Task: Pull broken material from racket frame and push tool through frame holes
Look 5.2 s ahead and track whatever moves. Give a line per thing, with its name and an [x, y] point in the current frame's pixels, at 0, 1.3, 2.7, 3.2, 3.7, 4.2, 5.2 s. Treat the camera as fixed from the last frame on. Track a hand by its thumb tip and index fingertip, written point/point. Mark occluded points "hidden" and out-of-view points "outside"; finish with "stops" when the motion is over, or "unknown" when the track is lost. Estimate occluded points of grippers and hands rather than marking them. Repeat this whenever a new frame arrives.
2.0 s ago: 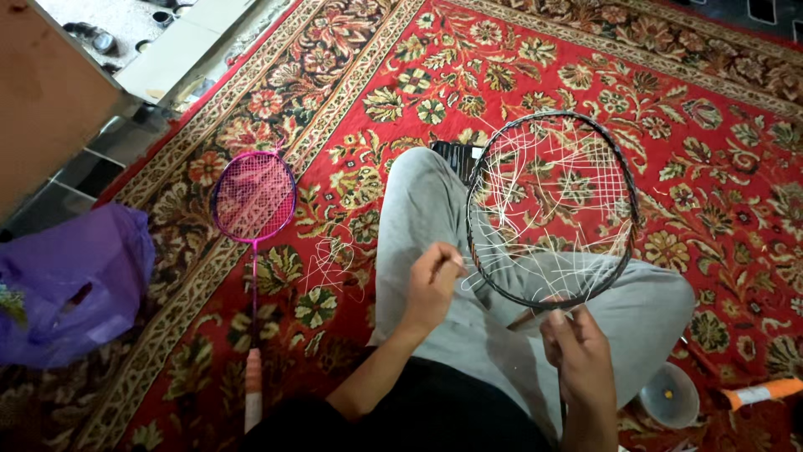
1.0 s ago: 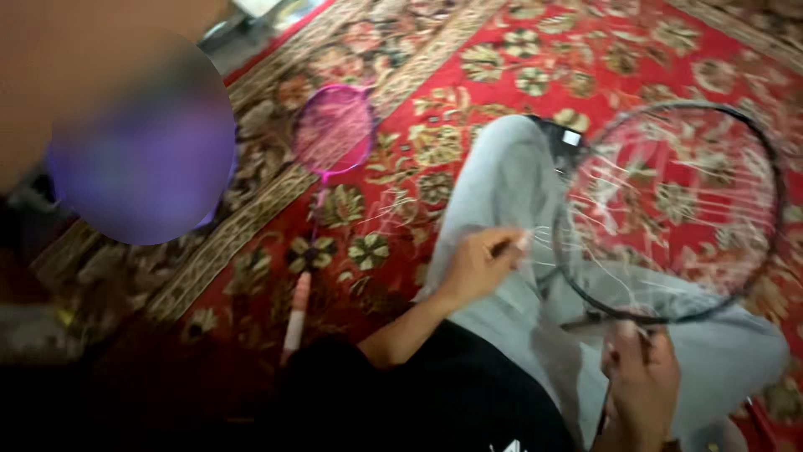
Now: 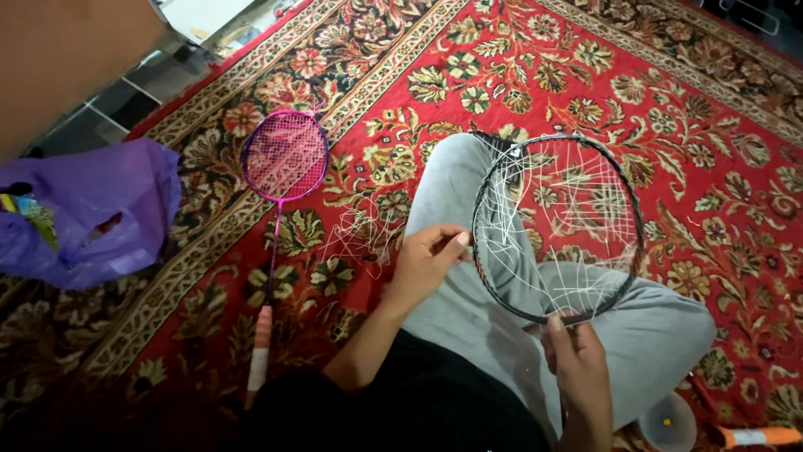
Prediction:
black badminton racket with neon green grip: [558, 231] [572, 248] [561, 250] [553, 253] [551, 257] [546, 255] [556, 245]
broken white racket strings: [504, 226] [523, 232] [519, 231] [512, 233] [505, 236] [498, 227] [499, 224]
left hand: [465, 237]/[470, 234] [489, 230]/[494, 230] [482, 215]/[489, 222] [470, 209]/[475, 218] [472, 210]/[469, 220] [467, 209]/[468, 212] [470, 222]/[468, 219]
right hand: [555, 316]/[547, 322] [572, 332]/[564, 332] [568, 332]/[558, 328] [568, 332]/[557, 329] [565, 335]/[556, 330] [560, 333]/[550, 333] [560, 327]/[551, 325]

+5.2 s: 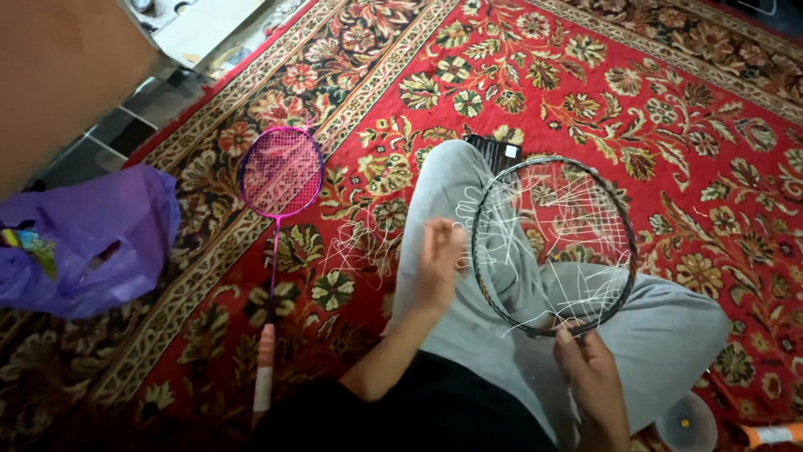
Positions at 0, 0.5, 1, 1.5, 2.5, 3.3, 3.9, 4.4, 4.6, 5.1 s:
black badminton racket with neon green grip: [555, 249] [542, 246] [543, 251] [540, 269] [526, 275] [536, 288] [536, 290] stops
broken white racket strings: [492, 232] [480, 221] [556, 237] [484, 231] [479, 236] [510, 254] [496, 254] [496, 256] [492, 252] [545, 278]
left hand: [463, 233]/[461, 229] [453, 201]/[460, 206] [350, 201]/[357, 216] [434, 220]/[449, 212] [450, 218]/[451, 218] [484, 244]/[483, 244] [454, 225]/[458, 232] [467, 223]/[469, 227] [444, 209]/[455, 215] [385, 190]/[403, 188]
right hand: [563, 332]/[554, 330] [554, 336]/[545, 329] [557, 331]/[549, 336] [568, 344]/[558, 348] [559, 350]/[547, 353] [574, 355]/[565, 362] [576, 357]/[564, 357] [571, 358]/[556, 359] [573, 357]/[557, 351] [570, 360]/[559, 352]

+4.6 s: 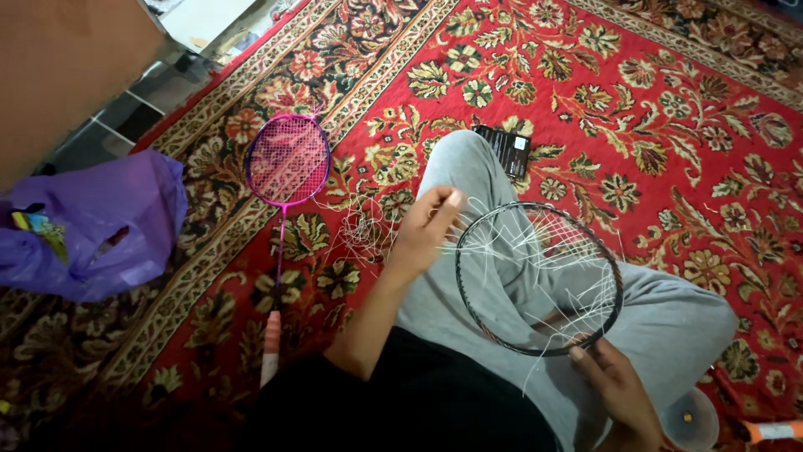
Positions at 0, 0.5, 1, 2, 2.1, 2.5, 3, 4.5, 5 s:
black badminton racket with neon green grip: [540, 281] [541, 285] [530, 269] [530, 261] [533, 263] [566, 252] [557, 251] [567, 248] [571, 245]
broken white racket strings: [504, 241] [555, 270] [520, 278] [488, 268] [493, 273] [525, 270] [514, 264] [525, 263] [525, 263]
left hand: [458, 197]/[467, 203] [397, 178]/[414, 176] [377, 202]/[345, 194] [455, 193]/[463, 190] [416, 176]/[420, 175] [397, 218]/[358, 187] [473, 217]/[477, 215] [477, 225]/[486, 230] [484, 228]/[485, 240]
right hand: [581, 348]/[565, 343] [578, 352]/[566, 344] [595, 350]/[576, 321] [565, 343]/[560, 325] [568, 343]/[564, 324] [588, 335]/[614, 306] [582, 333]/[604, 303] stops

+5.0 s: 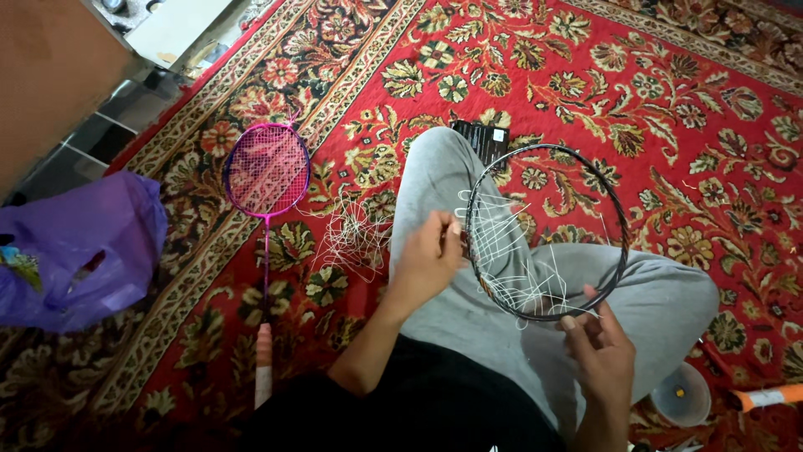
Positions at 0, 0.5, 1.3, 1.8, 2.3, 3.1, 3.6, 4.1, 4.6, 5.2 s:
black badminton racket with neon green grip: [548, 235] [558, 229] [574, 222] [564, 223] [531, 229] [526, 226] [551, 200] [539, 201] [562, 199] [568, 197]
broken white racket strings: [502, 257] [507, 254] [524, 251] [514, 241] [491, 249] [496, 274] [520, 262] [501, 255] [513, 252] [522, 256]
left hand: [459, 226]/[462, 238] [463, 230]/[469, 239] [489, 243]/[491, 249] [447, 212]/[463, 216] [441, 177]/[440, 200] [434, 205]/[435, 201] [419, 233]/[423, 220] [448, 230]/[454, 233] [467, 234]/[474, 239] [490, 260]/[487, 265]
right hand: [568, 319]/[590, 287] [573, 318]/[598, 286] [579, 314]/[604, 286] [573, 312]/[596, 284] [552, 313]/[574, 282] [548, 310]/[566, 279] [566, 298]/[576, 274] [539, 305]/[559, 281] [556, 302]/[567, 285] [561, 302]/[566, 284]

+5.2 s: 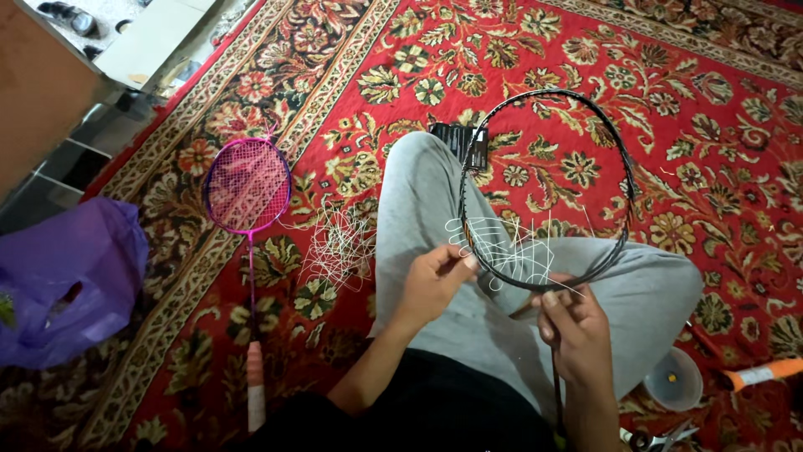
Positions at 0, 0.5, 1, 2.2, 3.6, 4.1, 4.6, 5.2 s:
black badminton racket with neon green grip: [546, 192] [541, 194] [550, 193] [552, 189] [436, 176] [454, 167] [457, 164] [489, 147]
broken white racket strings: [504, 254] [503, 257] [506, 251] [507, 249] [447, 240] [454, 238] [461, 236] [343, 233]
left hand: [473, 260]/[471, 266] [471, 259]/[472, 274] [482, 269]/[483, 276] [440, 201]/[459, 232] [465, 248]/[463, 252] [433, 251]/[448, 256] [480, 264]/[476, 282] [346, 237]/[355, 233]
right hand: [547, 296]/[551, 279] [545, 295]/[547, 281] [548, 296]/[551, 283] [548, 292]/[553, 281] [475, 269]/[475, 238] [488, 264]/[490, 236] [493, 266]/[493, 232] [513, 249]/[517, 242]

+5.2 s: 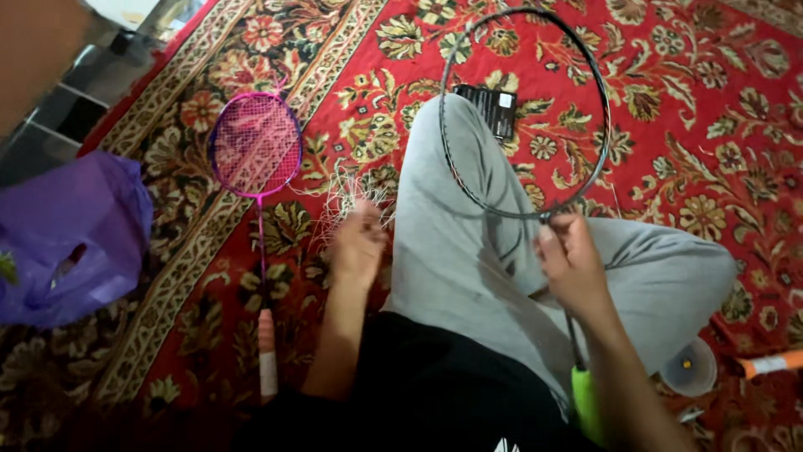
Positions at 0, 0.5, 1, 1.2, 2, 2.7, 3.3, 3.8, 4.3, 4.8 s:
black badminton racket with neon green grip: [526, 116] [500, 195] [528, 237] [528, 240] [527, 247] [547, 223] [543, 266] [546, 271] stops
left hand: [362, 208]/[372, 204] [514, 256]/[519, 218] [581, 294]/[587, 280] [585, 298]/[598, 294] [609, 313]/[625, 305] [556, 287]/[568, 302] [501, 195]/[495, 155] [519, 207]/[517, 180] [527, 218]/[527, 215] [547, 229]/[541, 227]
right hand: [543, 231]/[547, 223] [587, 262]/[571, 255] [608, 295]/[581, 284] [607, 298]/[582, 290] [595, 302]/[570, 294] [606, 301]/[599, 286] [623, 339]/[617, 308] [622, 343]/[618, 307] [617, 338]/[610, 309] [607, 335]/[601, 308]

